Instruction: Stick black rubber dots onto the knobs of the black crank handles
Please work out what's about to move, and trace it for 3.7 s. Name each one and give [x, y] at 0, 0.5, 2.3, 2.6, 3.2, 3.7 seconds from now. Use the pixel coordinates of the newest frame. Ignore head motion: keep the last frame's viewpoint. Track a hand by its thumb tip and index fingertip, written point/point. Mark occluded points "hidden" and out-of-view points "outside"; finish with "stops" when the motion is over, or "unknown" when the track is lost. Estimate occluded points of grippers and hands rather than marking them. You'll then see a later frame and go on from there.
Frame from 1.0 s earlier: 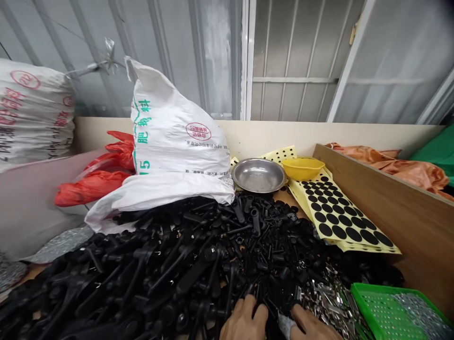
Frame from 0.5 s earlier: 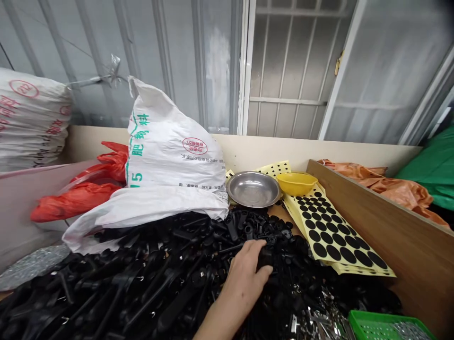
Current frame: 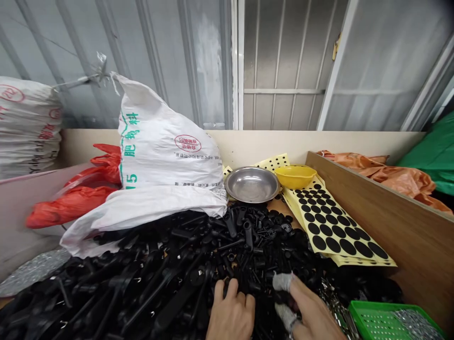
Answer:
heap of small black plastic parts: [259, 274] [251, 277] [254, 270] [265, 249] [260, 254] [276, 244]
left hand: [243, 306]/[246, 310] [236, 316]/[247, 307] [239, 329]/[252, 312] [255, 245]/[258, 230] [244, 286]/[256, 276] [255, 244]/[260, 233]

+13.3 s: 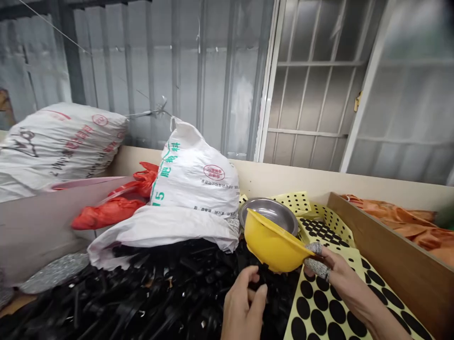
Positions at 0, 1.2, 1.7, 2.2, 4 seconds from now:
yellow plastic bowl: [275, 244] [273, 225] [266, 225] [273, 223] [273, 223]
yellow sheet of black rubber dots: [328, 307] [328, 307] [312, 334] [337, 339] outside
right hand: [303, 260]/[301, 255] [276, 234]/[278, 233] [280, 244]/[280, 237] [357, 287]/[357, 276] unknown

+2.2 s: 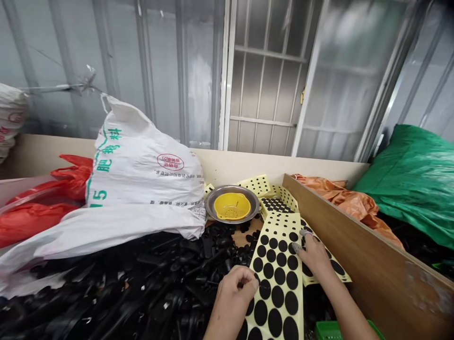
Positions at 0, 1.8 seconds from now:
yellow sheet of black rubber dots: [277, 279] [290, 274]
left hand: [254, 283]/[251, 293] [285, 249]/[291, 239]

